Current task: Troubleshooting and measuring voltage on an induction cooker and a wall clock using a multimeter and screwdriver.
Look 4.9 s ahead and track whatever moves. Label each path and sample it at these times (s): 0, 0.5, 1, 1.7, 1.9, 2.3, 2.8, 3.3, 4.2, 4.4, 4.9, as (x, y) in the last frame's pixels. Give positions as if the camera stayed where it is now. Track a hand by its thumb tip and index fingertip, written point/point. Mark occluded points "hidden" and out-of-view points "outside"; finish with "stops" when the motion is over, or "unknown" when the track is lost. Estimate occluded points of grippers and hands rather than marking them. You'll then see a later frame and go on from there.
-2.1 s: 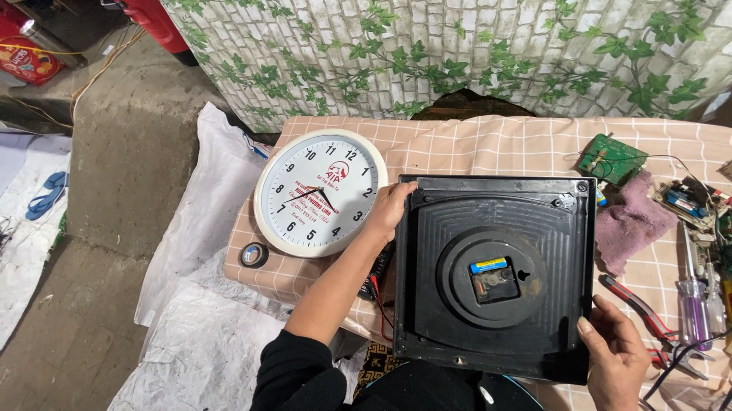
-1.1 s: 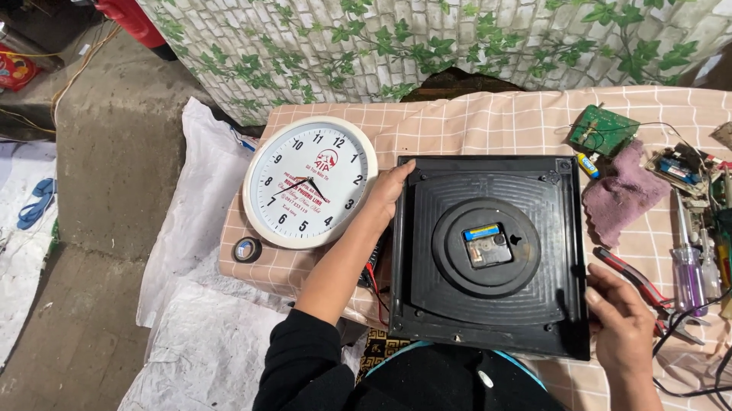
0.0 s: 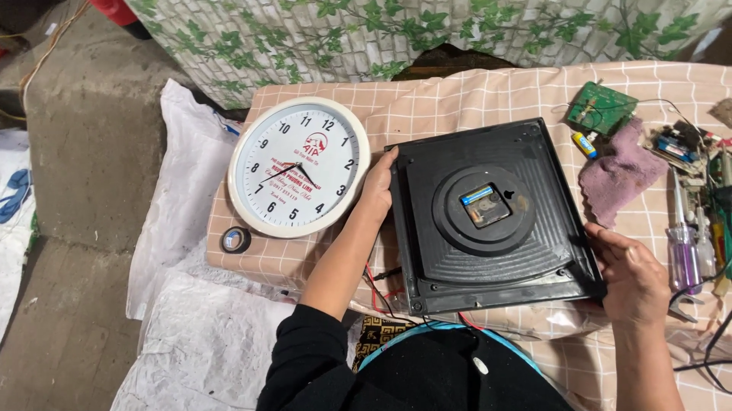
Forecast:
black square wall clock: (489, 215) (485, 213) (499, 203) (499, 202) (499, 202) (497, 204) (494, 206) stops
black digital multimeter: (363, 255) (363, 255) (363, 255) (353, 243) (352, 245) (352, 247) stops
red and black test leads: (382, 291) (382, 291) (382, 291) (382, 291) (382, 291) (382, 291) (382, 291) (382, 291) (397, 307) (403, 312) (407, 326)
left hand: (396, 146)/(405, 152) (398, 149)/(405, 152) (423, 149)/(394, 154) (364, 256)/(350, 220) (358, 264)/(350, 223) (369, 272)/(344, 225) (360, 281)/(357, 242) (378, 289)/(378, 276) (384, 277)/(385, 277) (380, 279)/(384, 280) (370, 229)/(375, 216)
right hand: (628, 254)/(604, 235) (612, 241)/(608, 234) (625, 235)/(617, 229) (618, 234)/(613, 223) (616, 235)/(613, 224) (613, 236)/(612, 226) (615, 237)/(612, 234) (624, 245)/(625, 242) (405, 353)/(401, 287) (414, 339)/(404, 319) (446, 341)/(434, 323)

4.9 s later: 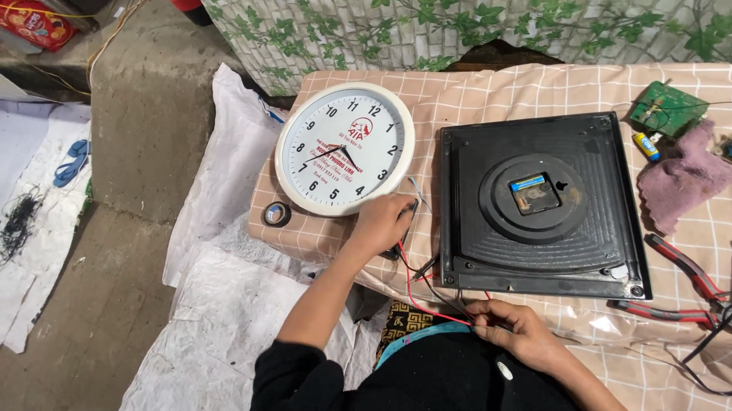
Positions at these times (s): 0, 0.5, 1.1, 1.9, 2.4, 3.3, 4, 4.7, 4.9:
red and black test leads: (440, 311) (443, 308) (446, 307) (484, 297) (485, 278) (466, 349) (504, 356) (503, 311) (510, 324)
thin silver clock hand: (417, 192) hidden hidden (368, 165) stops
left hand: (410, 213)/(414, 201) (417, 197)/(430, 197) (373, 168)/(387, 158) (474, 302)/(481, 298) (421, 265)/(431, 264) (449, 245)/(450, 221) (450, 243)/(455, 219) (514, 331)/(530, 298) (501, 325)/(506, 330)
right hand: (478, 331)/(465, 313) (481, 326)/(470, 307) (480, 325)/(469, 319) (496, 315)/(492, 295) (543, 305)/(537, 296) (499, 364)/(488, 363) outside (532, 339)/(518, 332) (520, 343)/(519, 329)

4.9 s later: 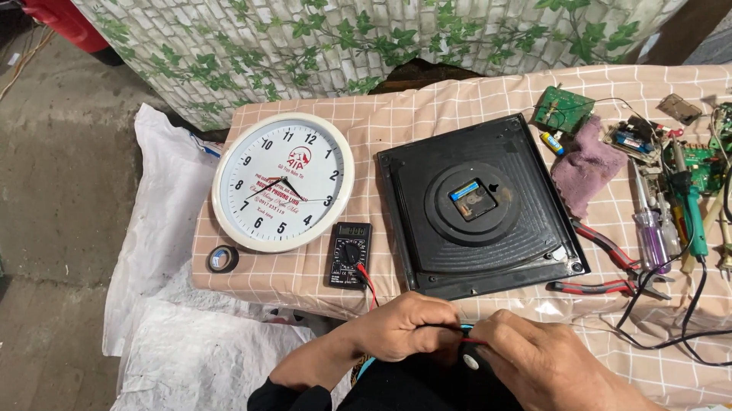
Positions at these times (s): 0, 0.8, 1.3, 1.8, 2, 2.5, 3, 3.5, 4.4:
red and black test leads: (464, 335) (478, 315) (479, 306) (481, 290) (473, 282) (463, 265) (463, 258) (465, 254) (464, 262)
left hand: (456, 337)/(463, 340) (352, 327)/(355, 335) (356, 295)/(413, 305) (475, 296)/(479, 272) (460, 263)/(451, 235) (467, 273)/(463, 220) stops
right hand: (477, 350)/(473, 337) (574, 274)/(575, 247) (572, 230)/(559, 226) (535, 241)/(527, 230) (527, 227)/(516, 222) (512, 191)/(502, 195) (495, 185)/(486, 186) (491, 183)/(484, 186) (497, 182)/(486, 189)

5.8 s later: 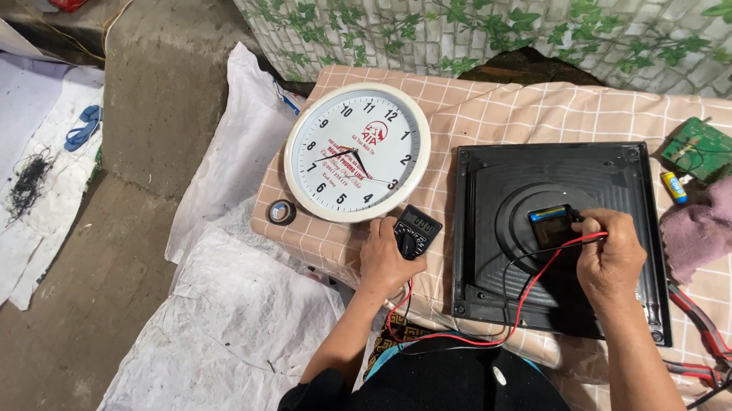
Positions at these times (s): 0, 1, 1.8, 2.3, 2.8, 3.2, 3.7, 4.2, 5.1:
black digital multimeter: (413, 236) (423, 230) (448, 198) (437, 192) (438, 197) (438, 201) stops
left hand: (423, 258)/(396, 225) (420, 215)/(420, 215) (437, 180)/(445, 172) (423, 186)/(433, 161) (408, 177)/(447, 164) (411, 179)/(456, 176) (412, 183)/(457, 185) (413, 184)/(458, 187) (413, 184)/(460, 190)
right hand: (594, 220)/(586, 218) (586, 220)/(585, 214) (586, 220)/(585, 215) (584, 220)/(583, 215) (585, 220)/(585, 216) (586, 220)/(585, 216) (586, 220)/(584, 217) (600, 218)/(589, 224) (559, 215)/(552, 218)

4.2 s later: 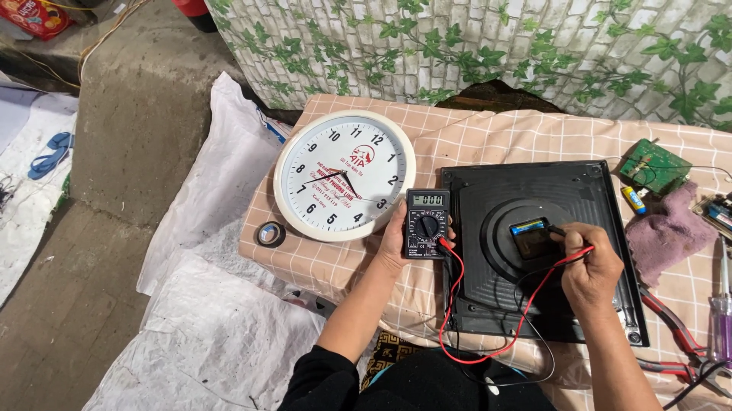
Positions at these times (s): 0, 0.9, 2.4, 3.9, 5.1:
right hand: (575, 230)/(565, 237) (538, 229)/(533, 232) (543, 229)/(537, 235) (543, 233)/(535, 238) (536, 229)/(533, 233)

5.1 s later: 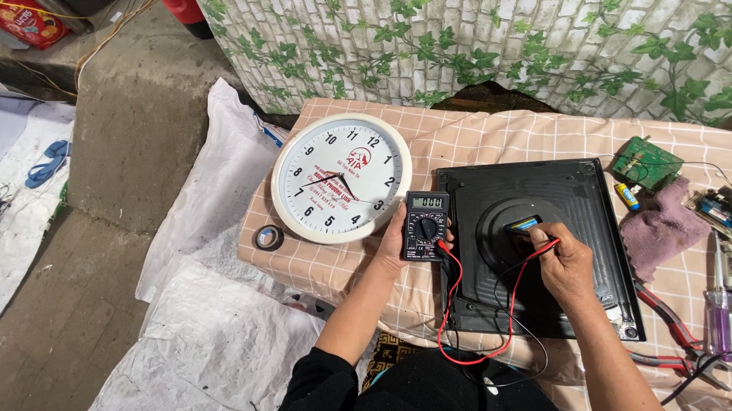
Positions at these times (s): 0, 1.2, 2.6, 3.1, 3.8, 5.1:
red and black test leads: (509, 317) (509, 318) (531, 321) stops
right hand: (531, 227)/(529, 231) (532, 228)/(529, 232) (563, 225)/(561, 227) (565, 225)/(562, 227) (562, 230)/(557, 229) (559, 233)/(556, 231)

